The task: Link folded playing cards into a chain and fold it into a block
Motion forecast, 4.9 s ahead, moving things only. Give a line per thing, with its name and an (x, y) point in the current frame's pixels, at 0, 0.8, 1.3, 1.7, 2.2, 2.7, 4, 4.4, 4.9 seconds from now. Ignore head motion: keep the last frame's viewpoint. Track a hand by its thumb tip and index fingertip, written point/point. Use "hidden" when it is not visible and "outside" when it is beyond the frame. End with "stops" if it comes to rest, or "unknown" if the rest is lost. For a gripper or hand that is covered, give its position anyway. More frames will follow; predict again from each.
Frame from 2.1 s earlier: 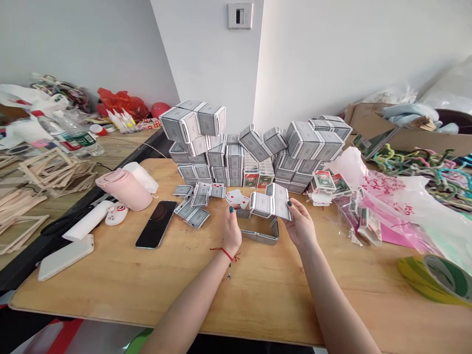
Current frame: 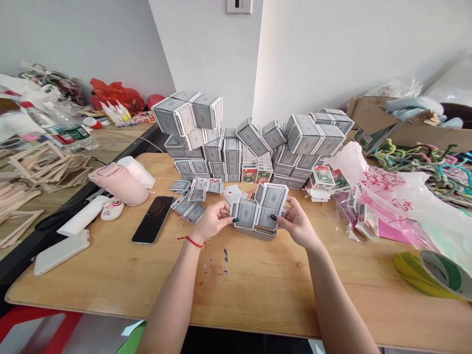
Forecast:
open block of folded playing cards: (257, 232) (257, 232) (257, 232) (257, 232) (261, 229) (254, 218) stops
left hand: (237, 221)/(231, 216) (238, 223)/(237, 219) (240, 224)/(241, 219) (240, 225)/(242, 222) (241, 224)/(243, 222) (234, 214)/(234, 214) (237, 213)/(237, 211) (235, 213)/(236, 211) (250, 225)/(246, 203)
right hand: (275, 216)/(279, 203) (273, 218)/(273, 206) (277, 220)/(276, 205) (280, 221)/(278, 205) (277, 224)/(280, 205) (267, 217)/(271, 221) (270, 214)/(270, 216) (269, 216)/(271, 219) (271, 215)/(272, 213)

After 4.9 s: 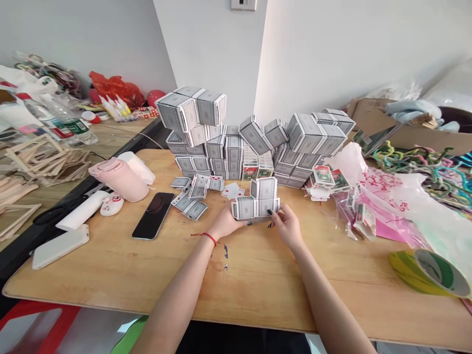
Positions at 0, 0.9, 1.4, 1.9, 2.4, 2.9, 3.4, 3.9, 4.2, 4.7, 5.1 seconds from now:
L-shaped panel of linked playing cards: (257, 203) (272, 204) (278, 202) (279, 202) (272, 203) (269, 203) (269, 203) (268, 203) (270, 202) (271, 204) (274, 203)
open block of folded playing cards: (254, 212) (259, 199) (256, 201) (255, 201) (257, 196) (260, 194) (261, 194) (260, 194) (260, 193) (260, 195) (258, 196)
left hand: (250, 222)/(247, 201) (257, 222)/(261, 208) (256, 221)/(254, 206) (257, 219)/(251, 205) (254, 219)/(254, 208) (258, 221)/(256, 208) (256, 222)/(259, 218) (256, 223)/(261, 218) (261, 224)/(263, 213) (261, 225)/(262, 208) (259, 218)/(250, 195)
right hand: (271, 212)/(272, 211) (259, 224)/(288, 195) (262, 220)/(293, 197) (264, 219)/(295, 197) (256, 223)/(287, 197) (254, 226)/(284, 196) (256, 225)/(284, 195) (262, 220)/(283, 194) (262, 221)/(281, 194) (268, 219)/(273, 196) (265, 220)/(279, 195)

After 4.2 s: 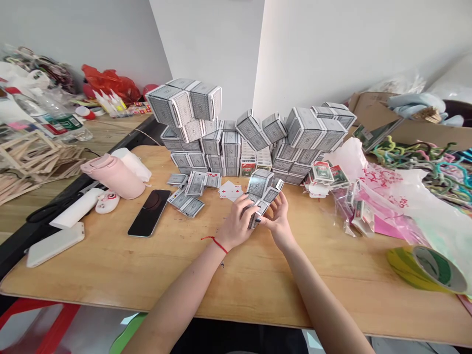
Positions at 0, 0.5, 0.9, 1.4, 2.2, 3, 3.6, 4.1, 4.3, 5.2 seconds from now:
left hand: (258, 221)/(259, 211) (257, 222)/(259, 206) (256, 216)/(247, 192) (247, 203)/(249, 195) (244, 199)/(250, 194) stops

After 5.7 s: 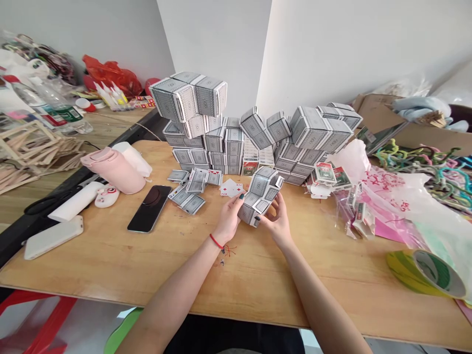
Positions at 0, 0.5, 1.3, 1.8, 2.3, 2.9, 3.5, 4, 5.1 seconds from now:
left hand: (245, 199)/(250, 192) (244, 199)/(249, 192) (243, 200)/(248, 195) (243, 200)/(248, 193) (257, 215)/(252, 191) (264, 225)/(254, 194) (260, 221)/(252, 201) (257, 221)/(252, 203) (251, 205)/(250, 197)

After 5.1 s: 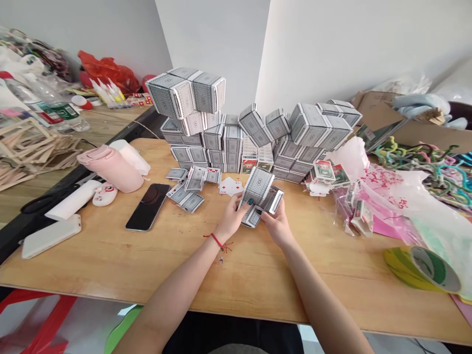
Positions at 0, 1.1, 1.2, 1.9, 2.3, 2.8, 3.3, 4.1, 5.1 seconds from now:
open block of folded playing cards: (255, 195) (251, 192) (251, 191) (243, 189) (247, 190) stops
left hand: (250, 202)/(249, 195) (249, 203)/(250, 200) (247, 201)/(248, 202) (239, 197)/(240, 201) (242, 198)/(242, 201) (246, 201)/(246, 202) (246, 201)/(247, 200) (245, 200)/(246, 199) (246, 202)/(246, 192)
right hand: (263, 211)/(273, 192) (257, 213)/(261, 198) (257, 213)/(259, 201) (263, 210)/(264, 200) (264, 207)/(258, 203) (262, 207)/(255, 206) (262, 207)/(255, 202) (261, 206)/(253, 201) (259, 209)/(251, 200)

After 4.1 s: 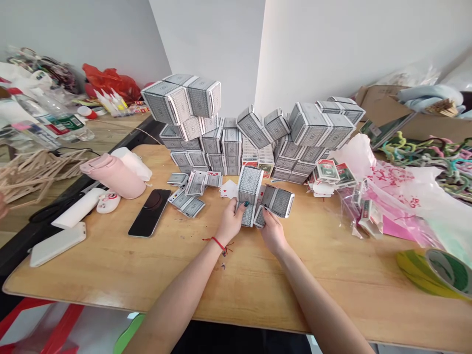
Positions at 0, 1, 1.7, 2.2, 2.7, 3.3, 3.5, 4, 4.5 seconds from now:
L-shaped panel of linked playing cards: (274, 203) (266, 201) (263, 197) (246, 186) (249, 185) (246, 186) (245, 186) (265, 199) (266, 209)
open block of folded playing cards: (249, 195) (247, 195) (246, 195) (233, 190) (235, 190) (234, 190) (233, 190) (250, 196) (250, 208)
left hand: (246, 204)/(247, 202) (247, 205)/(247, 195) (253, 210)/(248, 196) (243, 204)/(241, 191) (244, 205)/(240, 190) (241, 204)/(240, 191) (241, 204)/(240, 190) (252, 213)/(251, 196) (247, 209)/(246, 202)
right hand: (262, 210)/(255, 204) (261, 213)/(252, 204) (257, 213)/(254, 201) (252, 218)/(252, 198) (253, 220)/(252, 203) (254, 224)/(248, 207) (255, 226)/(247, 207) (260, 216)/(268, 198) (257, 221)/(269, 201)

